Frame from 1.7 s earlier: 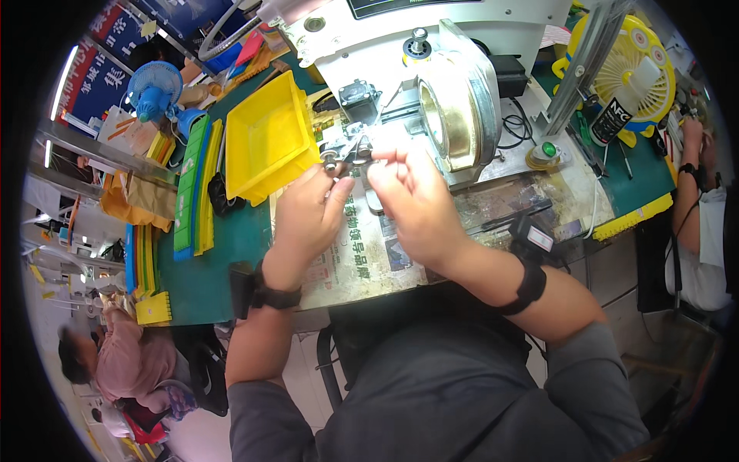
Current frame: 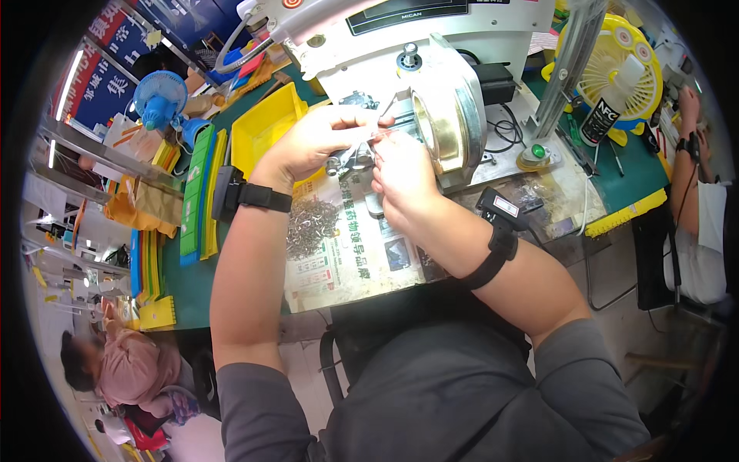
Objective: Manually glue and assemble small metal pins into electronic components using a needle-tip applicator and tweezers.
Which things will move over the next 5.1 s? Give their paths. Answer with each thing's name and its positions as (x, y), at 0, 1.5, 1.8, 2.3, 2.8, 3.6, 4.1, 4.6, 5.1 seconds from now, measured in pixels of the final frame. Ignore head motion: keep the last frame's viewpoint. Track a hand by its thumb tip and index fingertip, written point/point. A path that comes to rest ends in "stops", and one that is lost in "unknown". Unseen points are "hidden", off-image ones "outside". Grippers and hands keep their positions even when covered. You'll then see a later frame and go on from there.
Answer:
thin wooden stick: (372, 148) hidden (397, 183) (403, 214) (404, 216) (434, 167) (411, 205) (424, 217) (424, 217)
left hand: (368, 132)/(379, 132) (368, 134)/(381, 135) (360, 168)/(365, 162) (380, 209)/(389, 201) (383, 234)/(389, 230) (377, 237)/(385, 231) (380, 237)/(385, 231) (378, 241)/(385, 236) (298, 216)/(296, 218)
right hand: (373, 131)/(374, 138) (374, 136)/(376, 144) (404, 179)/(397, 190) (410, 224)/(413, 232) (420, 244)/(406, 233) (450, 202)/(449, 185) (425, 236)/(420, 222) (523, 195)/(536, 146) (512, 181)/(529, 142)

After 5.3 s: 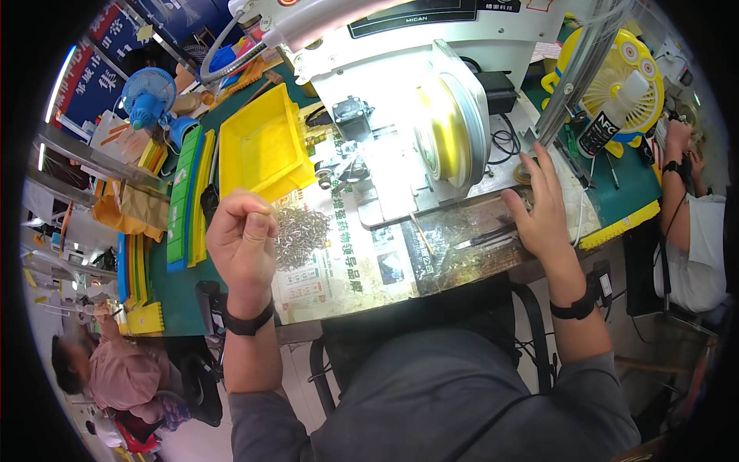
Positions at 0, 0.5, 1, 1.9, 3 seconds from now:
left hand: (260, 211)/(262, 212) (262, 209)/(265, 209) (330, 211)/(332, 211) (312, 203)/(312, 199) (313, 209)/(314, 205)
right hand: (509, 193)/(526, 155) (508, 193)/(523, 160) (509, 192)/(523, 161) outside outside

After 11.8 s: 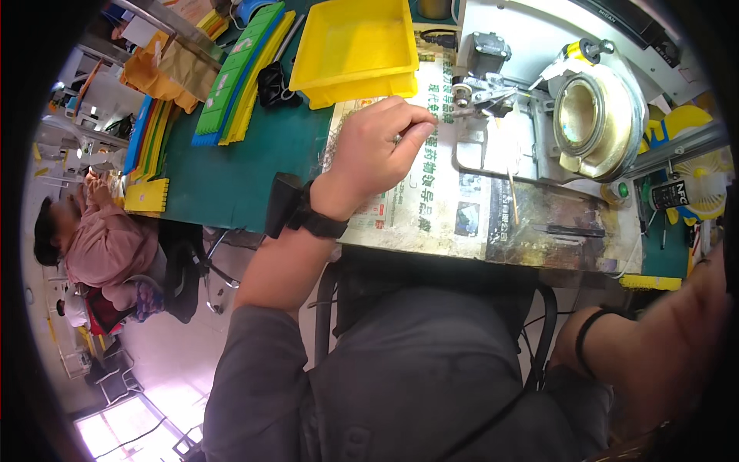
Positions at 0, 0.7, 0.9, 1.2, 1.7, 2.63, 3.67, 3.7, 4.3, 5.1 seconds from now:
black metal tweezers: (574, 232) (574, 232) (574, 232) (574, 232) (564, 231) (532, 160) (532, 195) (538, 184) (506, 201) (530, 115)
left hand: (427, 127)/(428, 125) (419, 128)/(421, 124) (420, 129)/(422, 124) (417, 131)/(420, 126) (404, 93)/(410, 64) (462, 76)/(468, 81) (452, 140)/(456, 152) (456, 154)/(459, 161) (468, 121)/(482, 129) (474, 143)/(473, 148)

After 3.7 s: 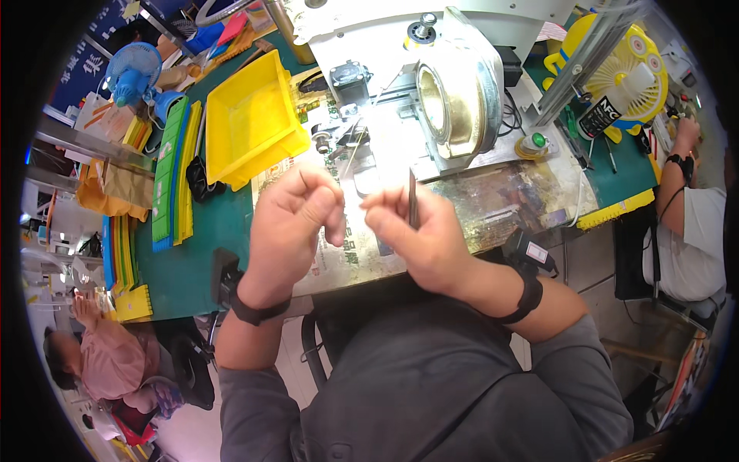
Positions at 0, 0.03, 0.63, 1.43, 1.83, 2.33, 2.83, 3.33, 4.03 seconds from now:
black metal tweezers: (412, 201) (412, 188) (397, 214) (384, 133) (381, 125) (385, 143) hidden hidden (513, 189)
left hand: (324, 186)/(334, 194) (334, 195)/(341, 199) (338, 160)/(359, 158) (339, 182)/(346, 183) (343, 188)/(348, 186) (305, 204)/(308, 208) (242, 116)/(250, 116) (187, 105)/(192, 106) (261, 134)/(257, 116)
right hand: (362, 217)/(354, 220) (365, 204)/(356, 208) (372, 222)/(383, 230) (388, 154)/(379, 174) (382, 167)/(370, 141) (388, 192)/(378, 166) (510, 186)/(504, 186) (508, 190)/(503, 186) (459, 228)/(454, 201)

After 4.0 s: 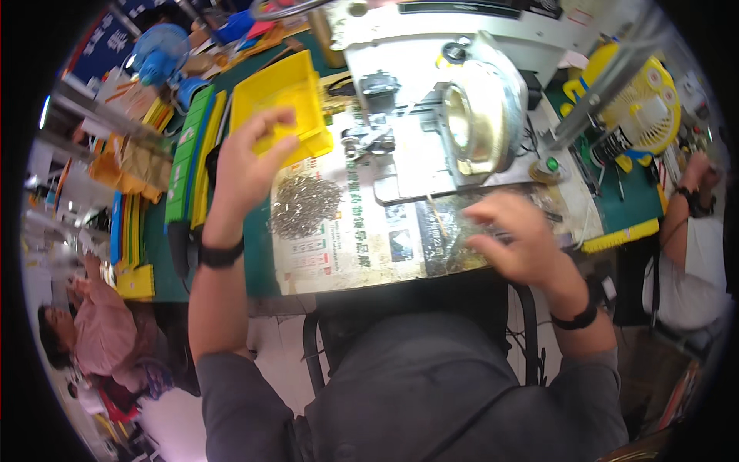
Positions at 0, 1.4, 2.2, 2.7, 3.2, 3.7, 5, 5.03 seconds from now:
white needle-tip glue bottle: hidden hidden hidden hidden (704, 137) (536, 159) (554, 154) (573, 156)
left hand: (289, 131)/(286, 113) (410, 187)/(409, 178) (410, 189)/(410, 180) (403, 184)/(404, 179) (410, 190)/(411, 183) (421, 187)/(419, 177) stops
right hand: (472, 242)/(470, 216) (430, 176)/(416, 183) (433, 197)/(438, 188) (599, 151)/(595, 144) (686, 114)/(685, 119) (514, 181)/(529, 133) (537, 171)/(544, 127) (552, 167)/(556, 123)

